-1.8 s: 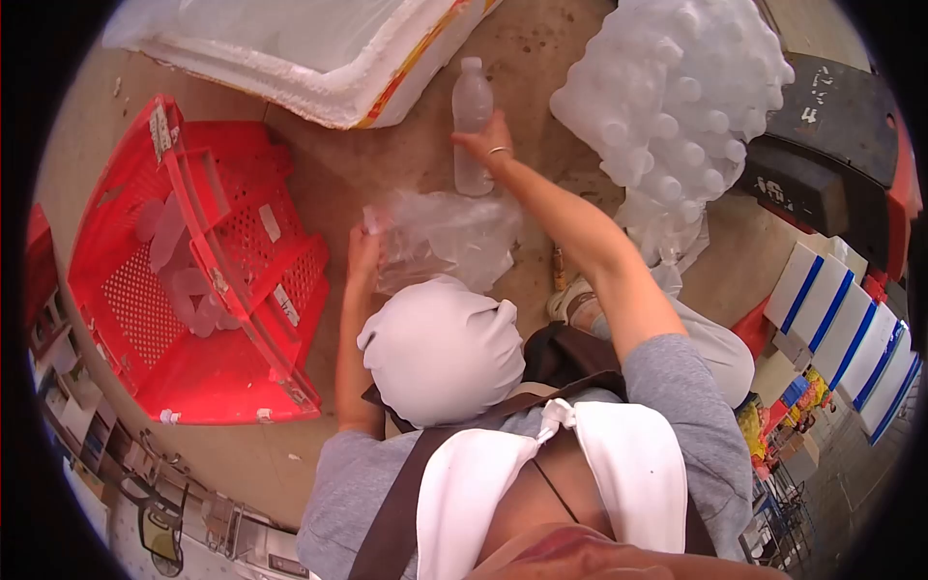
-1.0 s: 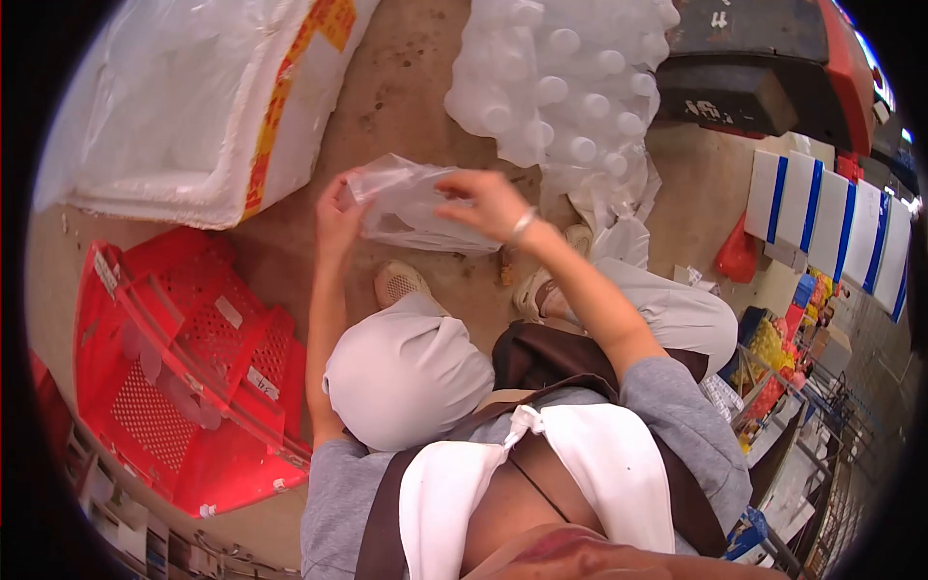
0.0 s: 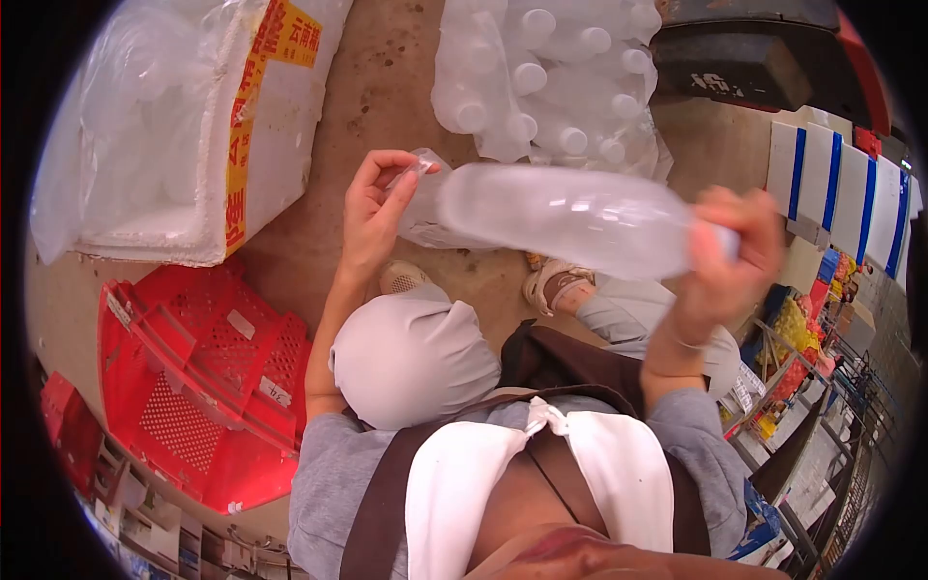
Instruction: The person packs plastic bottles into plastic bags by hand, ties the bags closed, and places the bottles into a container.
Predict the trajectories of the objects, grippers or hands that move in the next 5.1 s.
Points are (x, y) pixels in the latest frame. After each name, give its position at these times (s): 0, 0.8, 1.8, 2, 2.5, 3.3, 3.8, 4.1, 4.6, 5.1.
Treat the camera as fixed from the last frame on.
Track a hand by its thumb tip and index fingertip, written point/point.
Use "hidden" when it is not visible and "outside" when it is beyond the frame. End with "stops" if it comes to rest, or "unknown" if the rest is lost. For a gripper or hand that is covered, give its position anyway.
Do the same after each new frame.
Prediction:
clear plastic bag: (425, 206) (387, 180) (383, 186) (391, 175) (386, 205) (388, 196) (379, 204) (371, 217) (382, 217) (413, 205)
frosted plastic bottle: (580, 220) (404, 202) hidden hidden hidden hidden hidden hidden hidden hidden
frosted plastic bottle: (621, 62) (601, 55) (393, 200) (402, 177) hidden hidden hidden hidden hidden hidden
left hand: (415, 175)/(415, 162) (358, 213)/(356, 197) (312, 194)/(323, 177) (329, 204)/(337, 181) (281, 275)/(273, 247) (458, 221)/(463, 201) (449, 235)/(458, 210) (427, 266)/(434, 236) (403, 220)/(390, 199) (402, 289)/(356, 193)
right hand: (689, 223)/(710, 220) (592, 45)/(624, 53) (473, 203)/(472, 171) (467, 183)/(471, 175) (499, 197)/(490, 183) (529, 163)/(484, 165) (477, 198)/(463, 194) (449, 229)/(441, 221) (485, 255)/(483, 247) (546, 219)/(532, 208)

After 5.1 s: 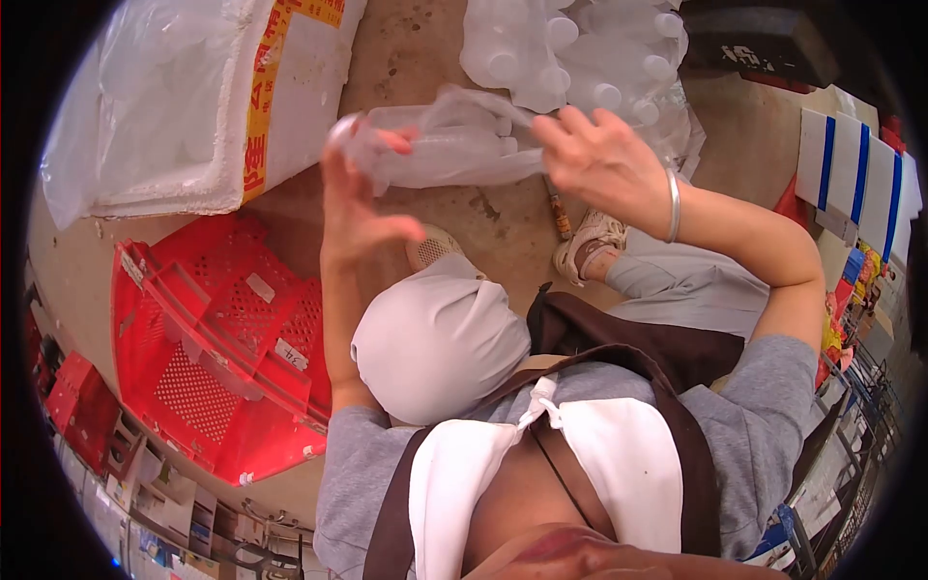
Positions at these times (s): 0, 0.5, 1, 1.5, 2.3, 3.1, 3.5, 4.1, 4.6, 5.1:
clear plastic bag: (442, 145) (406, 146) (399, 143) (432, 153) (419, 142) (401, 140) hidden (136, 23) stops
clear plastic bag: hidden hidden hidden hidden hidden hidden (730, 236) (670, 224) (665, 218) (707, 208)
left hand: (428, 228)/(382, 127) (473, 140)/(476, 145) (432, 151)/(443, 141) (396, 199)/(396, 199) (454, 166)/(452, 159) (438, 161)/(432, 145) unknown
right hand: (581, 171)/(567, 158) (470, 157)/(450, 120) (433, 130)/(426, 133) (507, 118)/(504, 124) (450, 155)/(443, 139) (414, 168)/(416, 163) (778, 130)/(775, 116) (663, 141)/(666, 138) (681, 197)/(680, 195) (774, 221)/(774, 218)

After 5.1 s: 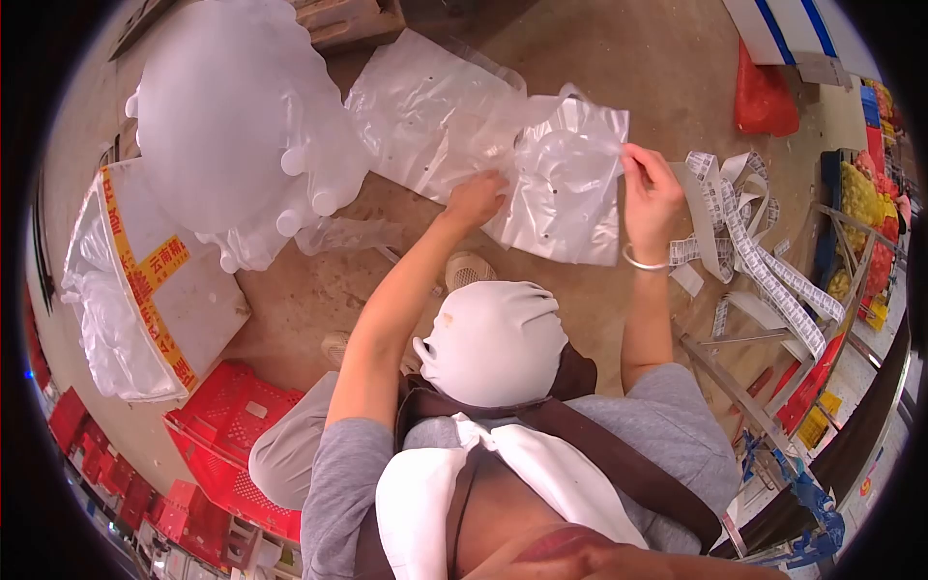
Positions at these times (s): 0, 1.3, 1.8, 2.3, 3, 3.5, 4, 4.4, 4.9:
clear plastic bag: (566, 181) (261, 363) (265, 370) (322, 304) (313, 281) (280, 318) (253, 322) (241, 337) (245, 338)
frosted plastic bottle: hidden hidden hidden hidden (165, 320) (262, 320) hidden hidden hidden
frosted plastic bottle: hidden hidden hidden hidden hidden (185, 260) (201, 226) (225, 346) (198, 378)
left hand: (499, 190)/(504, 173) (167, 434)/(144, 425) (241, 400)/(223, 395) (266, 323)/(266, 313) (272, 314)/(284, 298) (241, 348)/(260, 344) (216, 377)/(215, 365) (205, 377)/(198, 351) (210, 382)/(196, 359)
right hand: (626, 156)/(624, 150) (338, 186)/(326, 174) (222, 333)/(230, 335) (242, 224)/(239, 210) (146, 332)/(127, 328) (216, 325)/(204, 323) (224, 235)/(194, 201) (256, 348)/(230, 314) (209, 271)/(208, 264)

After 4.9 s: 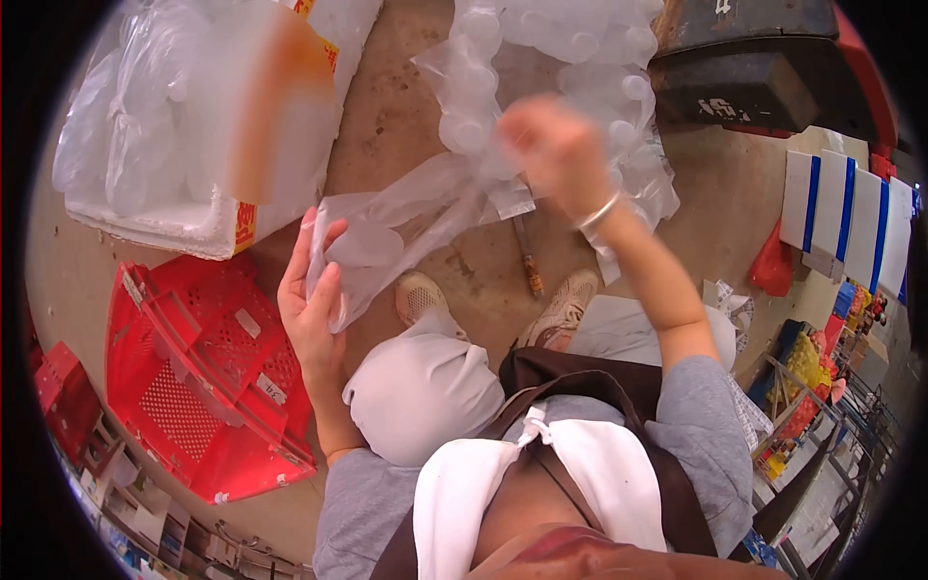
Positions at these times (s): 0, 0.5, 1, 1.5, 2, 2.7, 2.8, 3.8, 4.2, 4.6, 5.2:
clear plastic bag: (384, 232) (400, 213) (411, 226) (398, 218) (427, 201) (384, 230) (389, 226) (400, 222) (404, 220) (405, 211) (86, 163)
frosted plastic bottle: hidden (626, 98) (418, 236) hidden hidden hidden hidden hidden hidden hidden hidden
left hand: (338, 262)/(311, 214) (353, 259)/(324, 204) (368, 312)/(354, 258) (308, 312)/(309, 311) (396, 227)/(390, 206) (385, 224)/(398, 218) (396, 222)/(408, 219) (404, 239)/(392, 232) (375, 248)/(373, 237) (407, 258)/(399, 255) unknown
right hand: (508, 135)/(511, 127) (709, 63)/(708, 66) (441, 246)/(459, 212) (526, 283)/(526, 274) (412, 269)/(406, 249) (392, 218)/(391, 209) (389, 211)/(387, 217) (417, 246)/(405, 226) (387, 237)/(390, 236) (392, 285)/(385, 277) (607, 181)/(619, 179)

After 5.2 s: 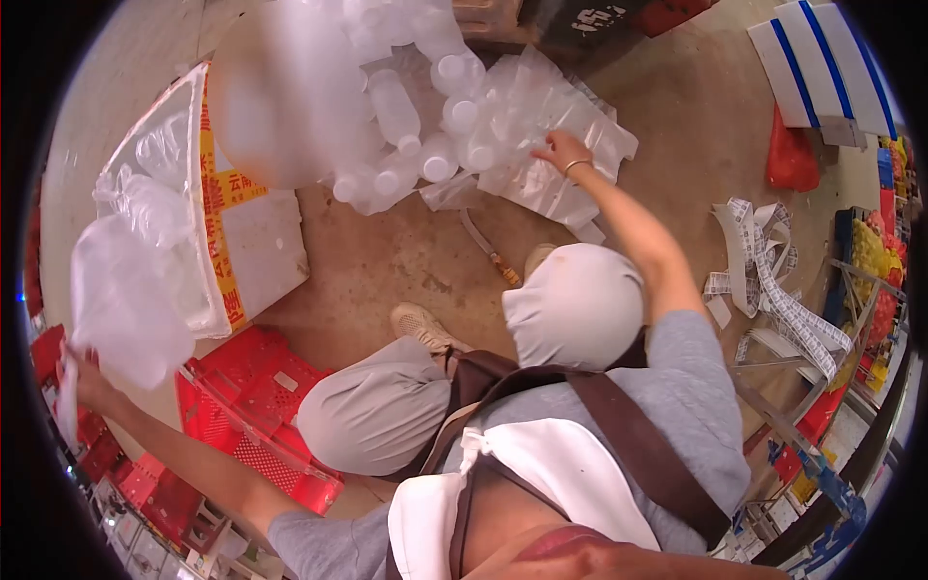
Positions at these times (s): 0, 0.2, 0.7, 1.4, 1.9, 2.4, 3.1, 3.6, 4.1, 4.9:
clear plastic bag: (128, 302) (147, 287) stops
clear plastic bag: (558, 159) (555, 148) (561, 156) (553, 188) (491, 203) (378, 237) (347, 228) (355, 227) (343, 289) (326, 279)
frosted plastic bottle: (394, 110) (394, 110) (394, 110) (394, 110) (394, 110) (394, 110) (386, 110) (334, 269) (355, 299) hidden
left hand: (69, 339)/(65, 343) (240, 215)/(228, 181) (562, 165)/(545, 147) (533, 209)/(525, 205) (326, 250)/(325, 253) (377, 286)/(366, 251) (390, 234)/(390, 218) (307, 249)/(325, 237) (281, 300)/(294, 297) (302, 310)/(286, 282)
right hand: (536, 152)/(550, 144) (534, 155)/(545, 147) (557, 164)/(556, 151) (601, 201)/(601, 154) (625, 181)/(614, 147) (459, 129)/(436, 118) (371, 133)/(359, 87) (323, 317)/(301, 259) (363, 206)/(357, 188) (391, 99)/(402, 86)

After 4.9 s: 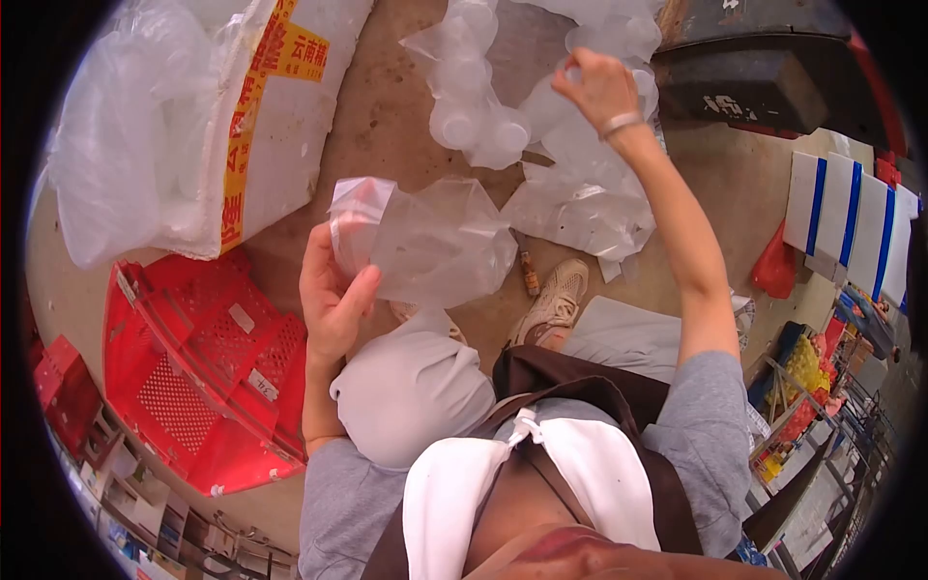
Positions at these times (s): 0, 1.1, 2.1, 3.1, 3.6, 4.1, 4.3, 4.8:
clear plastic bag: (428, 242) (405, 253) (371, 240) (380, 224) (386, 225) (380, 223) (393, 221) (371, 222)
frosted plastic bottle: (558, 94) (415, 263) hidden hidden hidden hidden hidden hidden
frosted plastic bottle: hidden (508, 94) (391, 240) hidden hidden hidden hidden hidden
left hand: (371, 271)/(354, 221) (365, 316)/(347, 243) (288, 302)/(273, 250) (444, 238)/(455, 233) (389, 213)/(401, 225) (382, 232)/(386, 227) (345, 246)/(343, 242) (409, 223)/(397, 213)
right hand: (560, 67)/(576, 61) (512, 115)/(522, 92) (470, 277)/(474, 254) (446, 246)/(438, 217) (424, 243)/(421, 233) (417, 201)/(407, 200) (472, 197)/(466, 198) (422, 211)/(410, 192)

